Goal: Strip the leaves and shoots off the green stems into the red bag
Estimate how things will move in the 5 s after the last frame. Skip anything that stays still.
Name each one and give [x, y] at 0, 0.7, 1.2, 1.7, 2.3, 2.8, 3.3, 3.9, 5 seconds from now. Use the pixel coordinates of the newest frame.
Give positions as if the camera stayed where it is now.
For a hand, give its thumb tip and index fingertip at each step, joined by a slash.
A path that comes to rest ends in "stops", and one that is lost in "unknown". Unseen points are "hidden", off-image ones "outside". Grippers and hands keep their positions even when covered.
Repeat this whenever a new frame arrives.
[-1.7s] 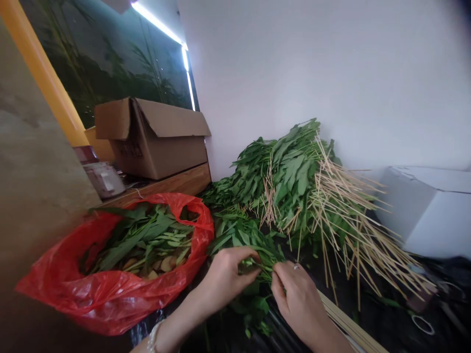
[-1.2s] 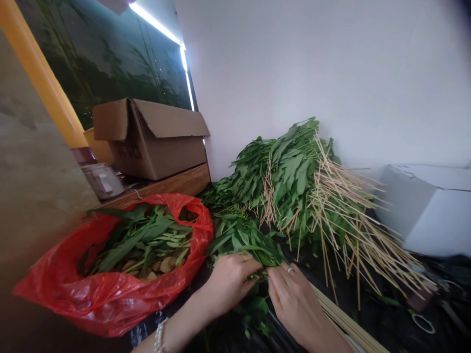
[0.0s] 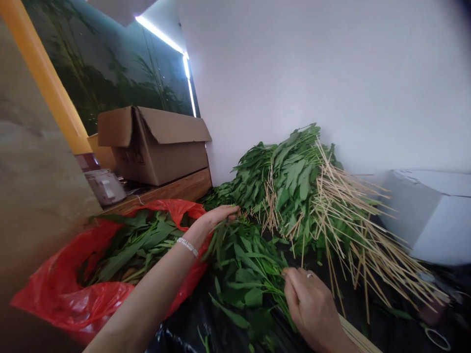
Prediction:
leafy green stem: hidden [267, 291] [271, 261] [271, 261] [267, 263] [264, 268] [264, 266] [267, 274] [269, 264]
left hand: [242, 207]/[237, 218] [244, 212]/[240, 202] [232, 245]/[240, 247] [257, 264]/[256, 257] [227, 249]/[233, 245] [232, 255]/[233, 252] [249, 266]/[253, 262] [265, 273]/[269, 276] [225, 231]/[227, 230]
right hand: [291, 279]/[284, 284] [287, 287]/[287, 297] [291, 264]/[289, 271] [289, 265]/[287, 272] [288, 265]/[286, 271] [286, 268]/[285, 275] [285, 271]/[285, 271] [285, 274]/[278, 269] [291, 264]/[287, 265]

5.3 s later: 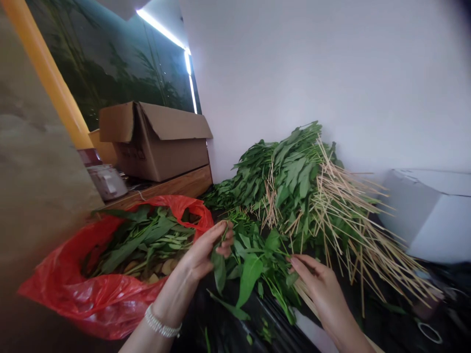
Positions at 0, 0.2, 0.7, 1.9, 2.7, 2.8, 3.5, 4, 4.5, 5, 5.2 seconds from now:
leafy green stem: [269, 259] [267, 260] [270, 259] [276, 263] [270, 271] [265, 269] [270, 291] hidden hidden hidden hidden
bunch of green leaves: hidden hidden hidden hidden hidden hidden hidden [197, 262] [209, 293] [239, 314] [258, 310]
leafy green stem: hidden hidden hidden hidden hidden hidden hidden hidden [277, 259] [283, 239] [269, 245]
left hand: [228, 224]/[231, 230] outside [271, 290]/[287, 287] [264, 263]/[271, 259] [244, 248]/[250, 250] [236, 233]/[241, 238] [273, 296]/[268, 304] [213, 226]/[216, 239] [215, 226]/[213, 241] [270, 261]/[267, 262] [277, 252]/[272, 260]
right hand: [290, 257]/[287, 260] [290, 258]/[286, 259] [288, 260]/[284, 263] [283, 267]/[279, 274] [280, 271]/[274, 279] [280, 271]/[274, 279] [273, 284]/[273, 302] [273, 290]/[260, 289] [295, 268]/[292, 270] [292, 256]/[290, 259] [283, 262]/[280, 265]

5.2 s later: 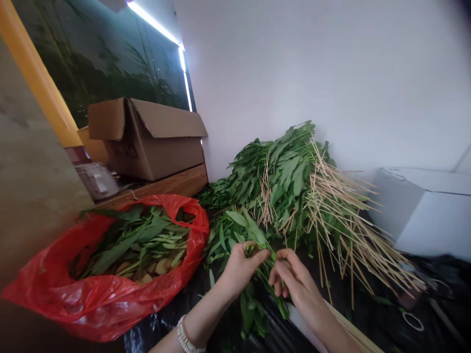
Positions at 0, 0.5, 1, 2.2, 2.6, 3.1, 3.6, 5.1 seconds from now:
bunch of green leaves: [252, 307] [241, 278] [242, 280] [241, 261] [224, 262] [222, 231] hidden hidden
leafy green stem: [263, 243] [260, 243] [259, 246] [265, 255] [276, 246] [282, 242] [267, 244] hidden
left hand: [271, 250]/[266, 257] [249, 234]/[246, 239] [254, 253]/[259, 250] [244, 238]/[244, 238] [225, 217]/[223, 222] [228, 213]/[231, 206] [274, 260]/[278, 261] [254, 251]/[254, 263]
right hand: [276, 259]/[274, 262] [272, 261]/[267, 269] [269, 265]/[267, 271] [272, 262]/[273, 273] [284, 256]/[284, 258] [285, 256]/[285, 254] [274, 261]/[273, 246] [288, 257]/[290, 272]

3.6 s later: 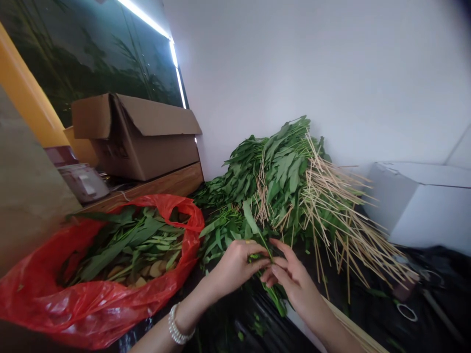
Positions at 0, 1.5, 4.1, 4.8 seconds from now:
bunch of green leaves: hidden [228, 302] [175, 347] [185, 347]
leafy green stem: hidden hidden [251, 259] [258, 250]
left hand: [271, 259]/[275, 260] [250, 251]/[251, 262] [172, 346]/[186, 326] [214, 279]/[220, 293]
right hand: [271, 260]/[269, 244] [286, 255]/[288, 270] [276, 266]/[275, 273] [284, 252]/[286, 252]

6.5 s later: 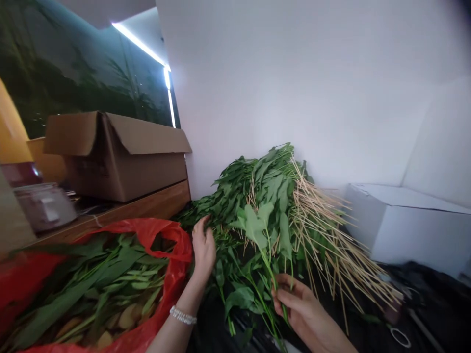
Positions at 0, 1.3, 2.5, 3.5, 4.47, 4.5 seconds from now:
leafy green stem: [265, 250] [254, 255] [285, 241] [276, 253] [251, 286] [249, 282]
bunch of green leaves: hidden hidden [233, 259] outside [252, 352] [253, 352]
left hand: [207, 229]/[209, 217] [254, 267]/[260, 259] [219, 240]/[221, 234] [220, 291]/[227, 286] [250, 307]/[247, 296] [249, 306]/[247, 296]
right hand: [278, 293]/[275, 282] [290, 284]/[280, 277] [295, 270]/[296, 265] [286, 289]/[281, 280] [270, 300]/[265, 302] [269, 300]/[266, 302]

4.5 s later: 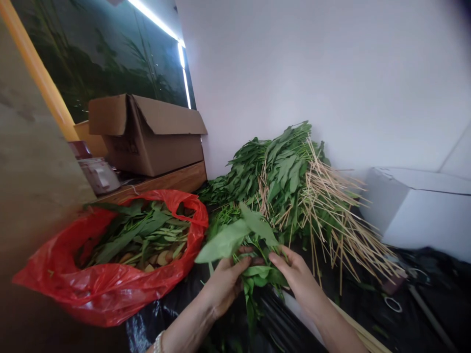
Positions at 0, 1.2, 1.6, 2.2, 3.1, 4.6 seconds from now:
leafy green stem: [254, 240] [284, 219] [277, 221] [267, 229] [261, 239] [260, 242]
bunch of green leaves: [254, 286] [198, 313] hidden hidden hidden hidden
left hand: [253, 257]/[252, 252] [233, 277]/[240, 286] [266, 312]/[270, 285] [232, 245]/[234, 236] [253, 241]/[256, 240] [251, 256]/[248, 257]
right hand: [269, 253]/[267, 256] [284, 242]/[289, 247] [280, 247]/[282, 250] [283, 244]/[275, 249] [270, 251]/[271, 267] [270, 253]/[269, 255]

